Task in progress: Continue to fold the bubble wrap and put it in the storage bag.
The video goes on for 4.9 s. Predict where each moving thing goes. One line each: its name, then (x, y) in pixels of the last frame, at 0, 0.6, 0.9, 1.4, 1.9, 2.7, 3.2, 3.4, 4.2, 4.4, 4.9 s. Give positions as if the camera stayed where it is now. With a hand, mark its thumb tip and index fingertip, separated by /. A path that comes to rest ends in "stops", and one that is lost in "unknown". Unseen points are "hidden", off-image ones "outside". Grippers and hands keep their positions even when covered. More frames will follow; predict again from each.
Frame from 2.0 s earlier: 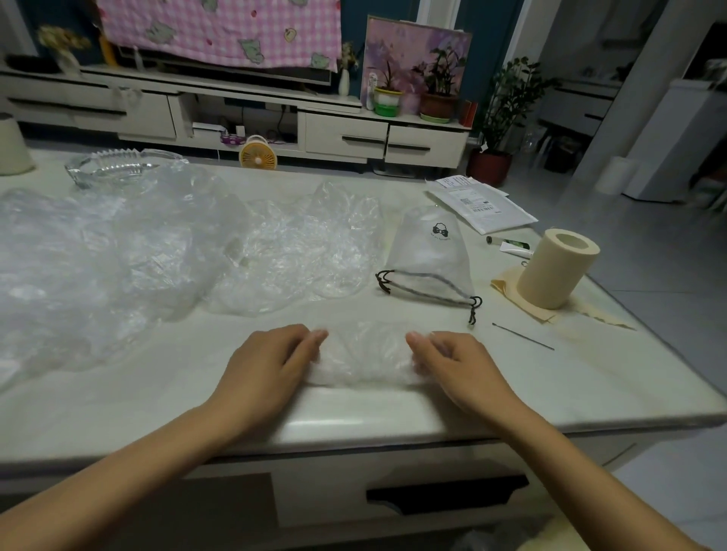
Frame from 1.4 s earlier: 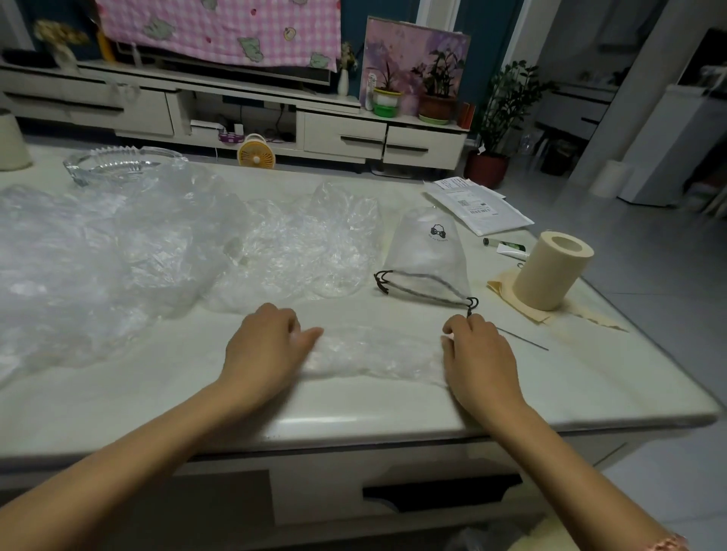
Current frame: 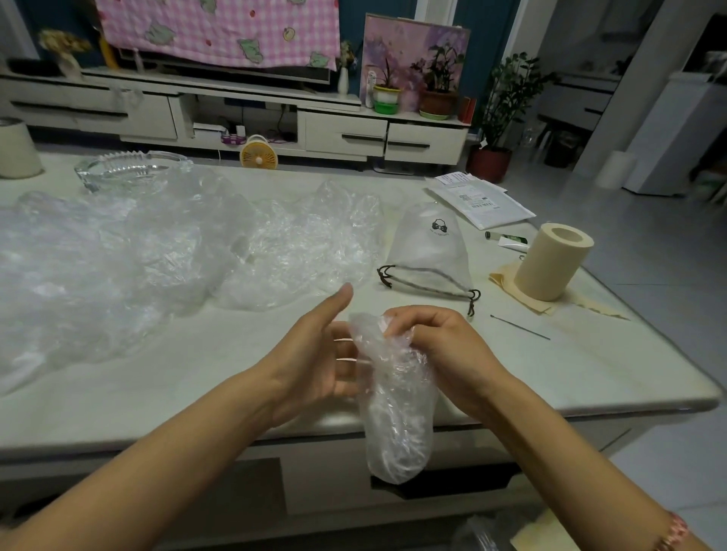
clear plastic wrap piece: (395, 398) (357, 374) (366, 343) (378, 347) (391, 356) (394, 362) (410, 343) (419, 326) (448, 306) (445, 310) hidden
left hand: (364, 296)/(392, 338) (359, 328)/(375, 335) (361, 326)/(361, 335) (375, 340)/(379, 331) (366, 355)/(374, 341) (375, 351)/(393, 350) (404, 335)/(399, 322) (411, 319)/(426, 324) (410, 304)/(406, 296) (409, 297)/(404, 279) (426, 310)/(434, 286)
right hand: (389, 344)/(387, 346) (372, 393)/(347, 359) (367, 354)/(364, 382) (387, 352)/(401, 329) (407, 359)/(399, 353) (383, 350)/(386, 355) (412, 347)/(396, 337) (417, 318)/(409, 317) (451, 303)/(453, 292) (443, 300)/(450, 293) (443, 287)/(445, 259)

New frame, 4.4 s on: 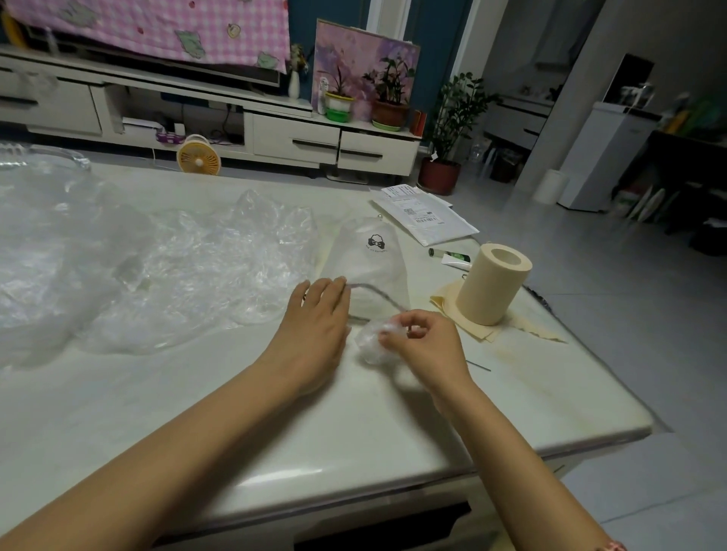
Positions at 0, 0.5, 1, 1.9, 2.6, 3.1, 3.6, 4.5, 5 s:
clear plastic wrap piece: hidden hidden (220, 283) (203, 367) (349, 396) (344, 411) (351, 436) (342, 427) (339, 402)
translucent drawstring storage bag: (367, 267) (370, 279) (381, 272) (374, 279) stops
left hand: (339, 329)/(336, 305) (355, 347)/(367, 315) (234, 302)/(216, 274) (260, 446)/(266, 421) (174, 353)/(161, 317) (282, 372)/(307, 330) (321, 447)/(304, 385) (306, 506)/(327, 463) (299, 476)/(288, 431)
right hand: (377, 333)/(383, 325) (380, 314)/(380, 284) (358, 310)/(376, 289) (279, 363)/(306, 349) (442, 373)/(425, 334) (299, 495)/(276, 495) (429, 444)/(401, 469) (377, 496)/(369, 397) (404, 372)/(413, 407)

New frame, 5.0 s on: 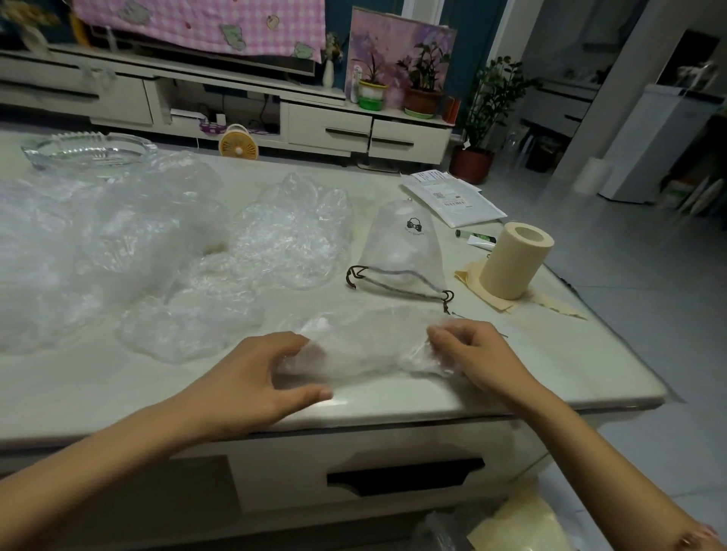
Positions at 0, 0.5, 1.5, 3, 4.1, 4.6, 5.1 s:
clear plastic wrap piece: (369, 344) (354, 347) (357, 346) (355, 391) (321, 376) (307, 338) (337, 334)
left hand: (340, 387)/(328, 362) (287, 310)/(270, 331) (341, 345)/(334, 306) (301, 268)/(296, 271) (316, 324)/(320, 321) (301, 310)/(298, 310) (346, 339)/(331, 316)
right hand: (426, 326)/(433, 357) (418, 312)/(437, 322) (374, 344)/(375, 309) (340, 318)/(349, 324) (397, 318)/(371, 274) (297, 370)/(296, 376) (328, 344)/(333, 363)

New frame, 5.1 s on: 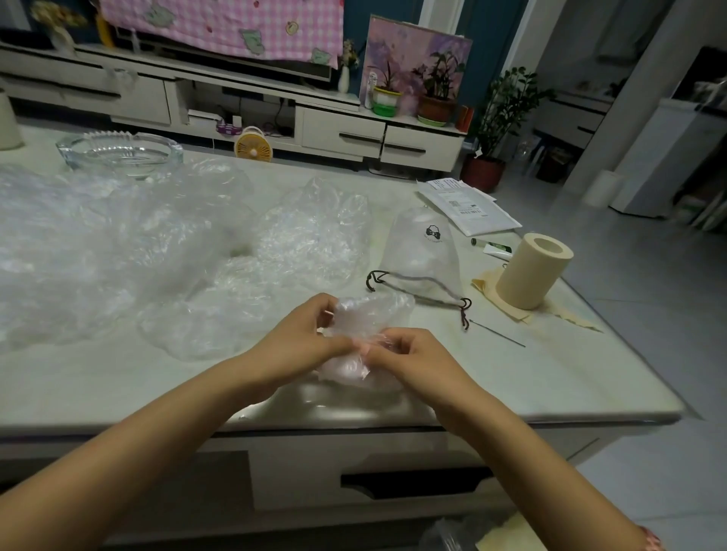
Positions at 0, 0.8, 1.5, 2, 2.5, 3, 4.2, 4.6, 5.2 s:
clear plastic wrap piece: (363, 337) (377, 354) (368, 356) (356, 369) (386, 326) (398, 303) (458, 291) hidden hidden
translucent drawstring storage bag: (421, 258) (421, 258) (421, 258) (421, 258) (421, 258) (421, 258) (447, 262) (436, 272) (424, 264)
left hand: (373, 342)/(357, 320) (330, 331)/(359, 344) (359, 309)/(343, 289) (358, 332)/(368, 326) (392, 307)/(397, 306) (384, 310)/(387, 295) (434, 315)/(444, 282) (427, 334)/(436, 316) (340, 341)/(341, 321)
right hand: (355, 347)/(359, 365) (406, 314)/(381, 312) (357, 360)/(359, 354) (345, 374)/(344, 364) (384, 313)/(374, 310) (419, 303)/(420, 294) (460, 285)/(472, 284) (467, 303)/(464, 282) (443, 303)/(436, 273)

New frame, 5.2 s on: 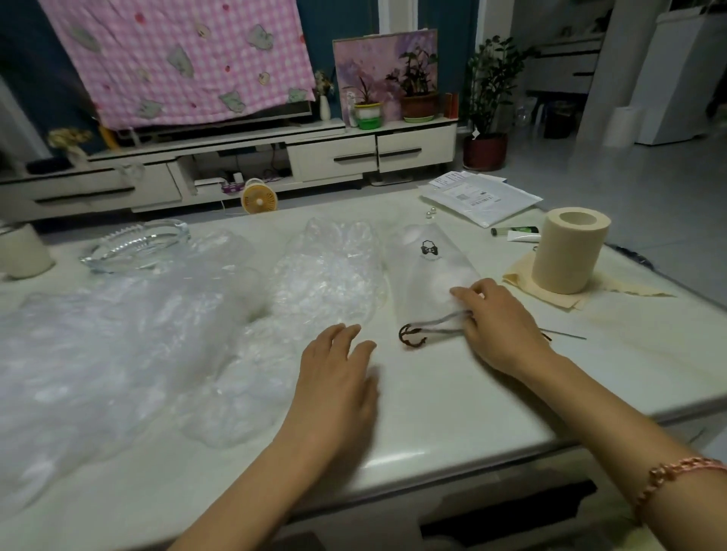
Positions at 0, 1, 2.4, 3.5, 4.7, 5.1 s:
clear plastic wrap piece: (250, 386) (338, 417) (340, 405) (340, 383) (319, 417) (298, 402)
left hand: (367, 388)/(363, 364) (309, 388)/(323, 364) (324, 472)/(328, 431) (290, 366)/(271, 370) (280, 424)/(253, 432) (249, 404)/(251, 363)
right hand: (468, 313)/(452, 282) (407, 390)/(369, 406) (359, 453)/(370, 439) (372, 347)/(396, 351) (347, 421)/(352, 368) (352, 388)/(351, 336)

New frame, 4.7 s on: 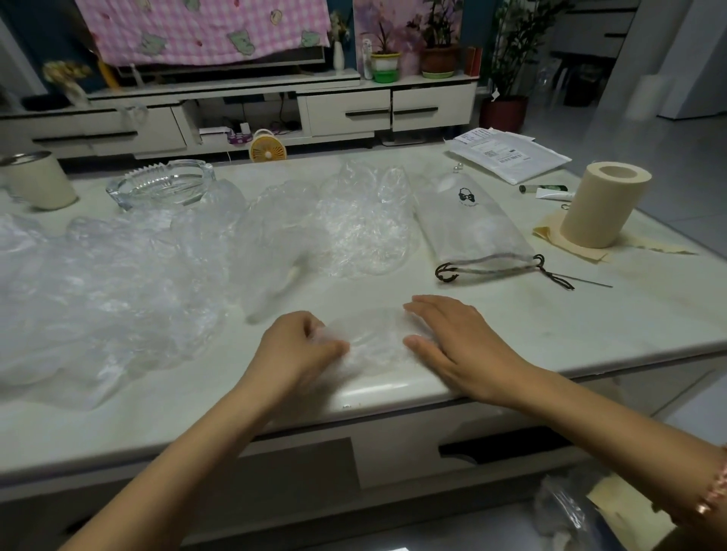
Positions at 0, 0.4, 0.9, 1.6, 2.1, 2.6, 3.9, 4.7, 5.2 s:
clear plastic wrap piece: (369, 341) (356, 323) (418, 364) (431, 388) (416, 376) (397, 329) (424, 323) (424, 333) (420, 324)
left hand: (340, 341)/(319, 344) (328, 313)/(320, 282) (312, 264)/(305, 249) (387, 290)/(399, 306) (407, 333)/(419, 328) (378, 305)/(381, 316) (398, 320)/(394, 315) (396, 278)/(408, 311) (409, 294)/(410, 279)
right hand: (406, 339)/(400, 299) (410, 311)/(408, 266) (388, 340)/(399, 339) (409, 329)/(412, 322) (441, 319)/(414, 291) (402, 370)/(389, 361) (422, 331)/(407, 310) (425, 361)/(414, 340) (423, 346)/(428, 350)

